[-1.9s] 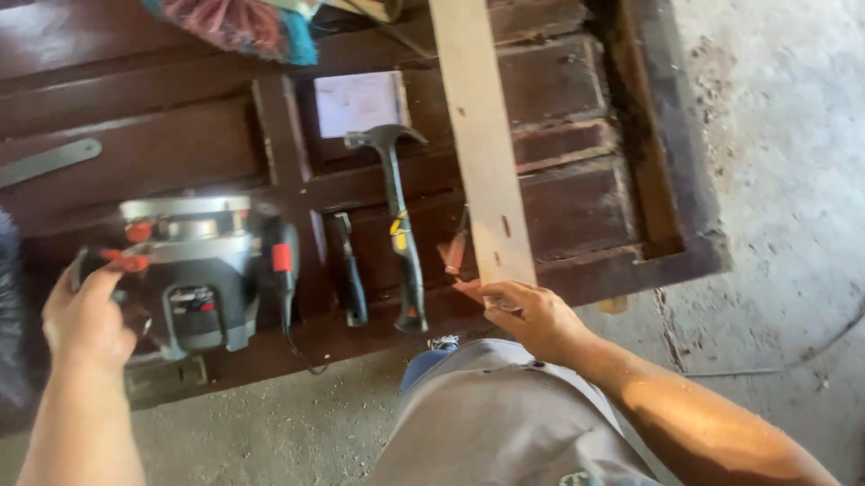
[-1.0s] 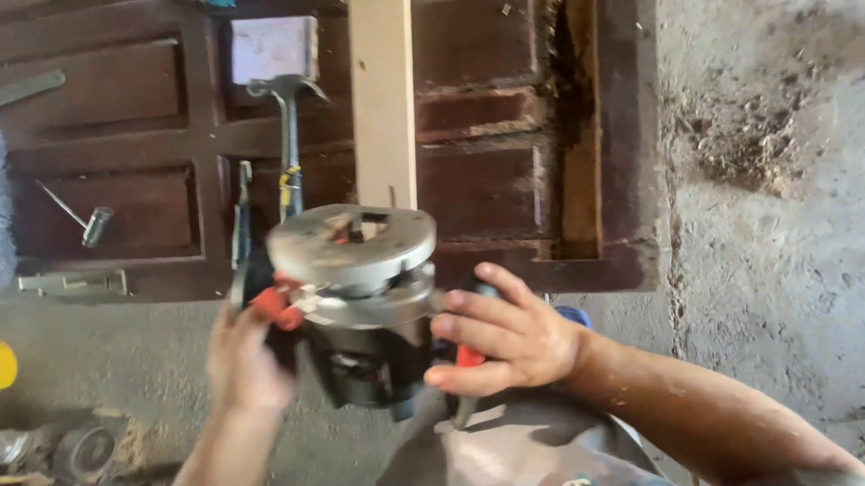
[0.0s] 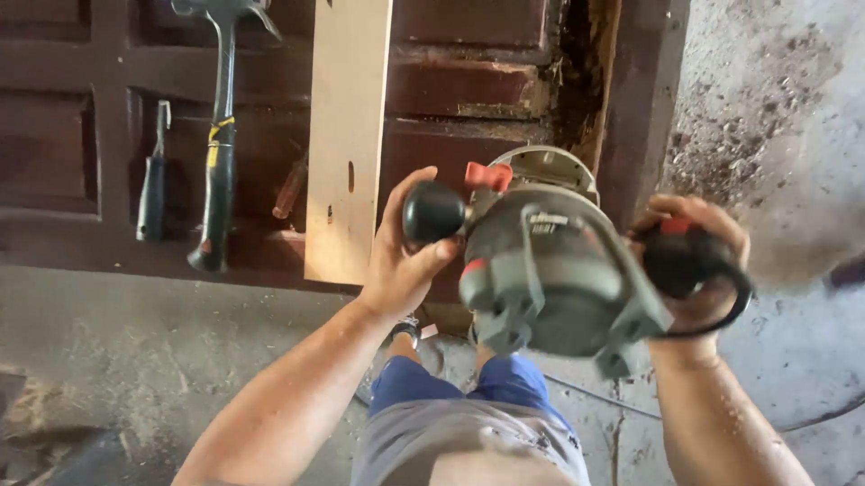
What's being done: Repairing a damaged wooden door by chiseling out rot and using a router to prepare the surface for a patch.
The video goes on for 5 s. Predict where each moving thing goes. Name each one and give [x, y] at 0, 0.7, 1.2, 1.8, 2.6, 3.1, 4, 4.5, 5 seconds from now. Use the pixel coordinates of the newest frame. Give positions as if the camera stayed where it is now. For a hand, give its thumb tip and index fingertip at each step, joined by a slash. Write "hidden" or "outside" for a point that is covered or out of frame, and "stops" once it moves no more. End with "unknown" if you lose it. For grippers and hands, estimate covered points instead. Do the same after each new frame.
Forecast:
gray and black Skil plunge router: [551, 263] [577, 147] [572, 142] [582, 159] [578, 155] [575, 151] [586, 158] [580, 151] [571, 139]
left hand: [455, 244]/[435, 177] [468, 175]/[428, 135] [461, 170]/[432, 126] [469, 179]/[435, 129] [463, 178]/[426, 118] [463, 171]/[425, 109] [466, 165]/[433, 122] [460, 176]/[428, 122] [459, 180]/[425, 114]
right hand: [633, 251]/[691, 216] [676, 139]/[691, 138] [724, 128]/[696, 134] [630, 155]/[670, 124] [621, 130]/[669, 101] [623, 119]/[664, 105] [621, 123]/[642, 103] [630, 97]/[639, 85] [634, 109]/[665, 89]

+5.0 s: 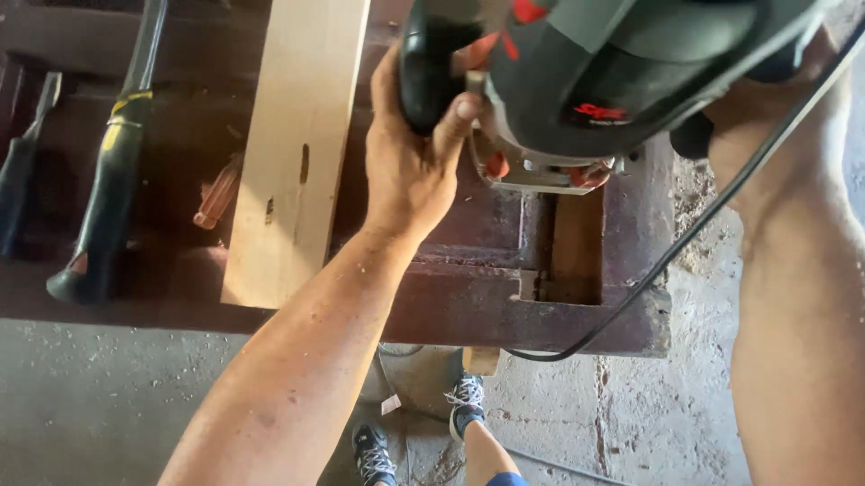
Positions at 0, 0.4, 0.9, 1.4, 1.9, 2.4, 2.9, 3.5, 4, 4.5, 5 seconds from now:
gray and black Skil plunge router: [615, 74] [622, 78] [622, 75] [626, 77] [620, 87] [616, 94] [619, 100] [617, 101] stops
right hand: [673, 57]/[719, 20] [669, 56]/[721, 19] [662, 55]/[714, 26] [678, 38]/[705, 10] [672, 51]/[714, 32] [692, 70]/[745, 46] [706, 81]/[742, 43] [699, 76]/[740, 55] [701, 81]/[742, 57] [693, 86]/[741, 54] [700, 62]/[717, 47]

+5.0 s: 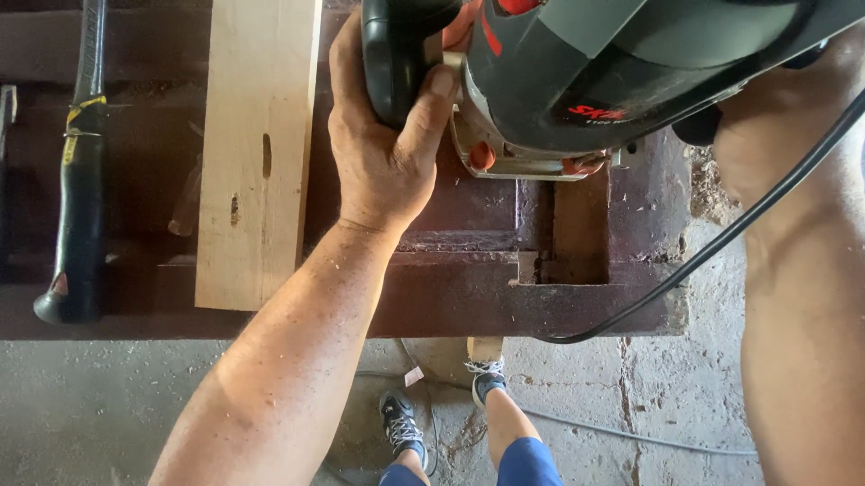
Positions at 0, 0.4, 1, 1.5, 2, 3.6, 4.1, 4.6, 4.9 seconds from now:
gray and black Skil plunge router: [608, 70] [611, 75] [612, 78] [611, 81] [611, 87] hidden hidden [630, 167] [623, 135]
left hand: [440, 80]/[381, 18] [439, 83]/[385, 28] [438, 85]/[389, 29] [439, 86]/[398, 36] [433, 90]/[401, 45] unknown
right hand: outside [740, 22]/outside [768, 77]/[784, 54] [733, 19]/outside [717, 40]/[749, 24] unknown

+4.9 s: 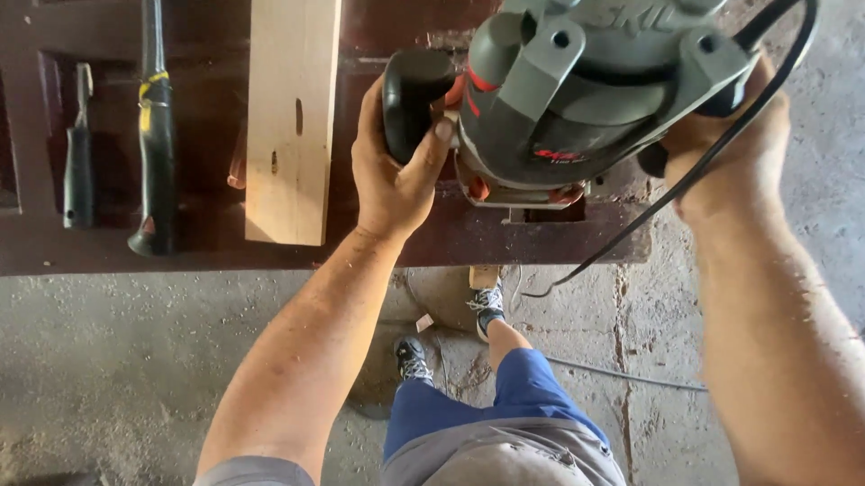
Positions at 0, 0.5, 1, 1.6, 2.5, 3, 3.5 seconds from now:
gray and black Skil plunge router: [578, 94] [582, 108] [571, 134] [571, 142] [568, 141] [566, 139] [563, 133]
left hand: [444, 122]/[411, 77] [442, 128]/[416, 91] [442, 142]/[422, 119] [443, 150]/[423, 127] [438, 144]/[421, 118] [439, 135]/[425, 122] [440, 134]/[427, 119]
right hand: [635, 98]/[686, 43] [641, 99]/[668, 55] [650, 102]/[695, 81] [656, 110]/[692, 75] [643, 103]/[680, 87] [631, 105]/[700, 67] [638, 104]/[695, 70]

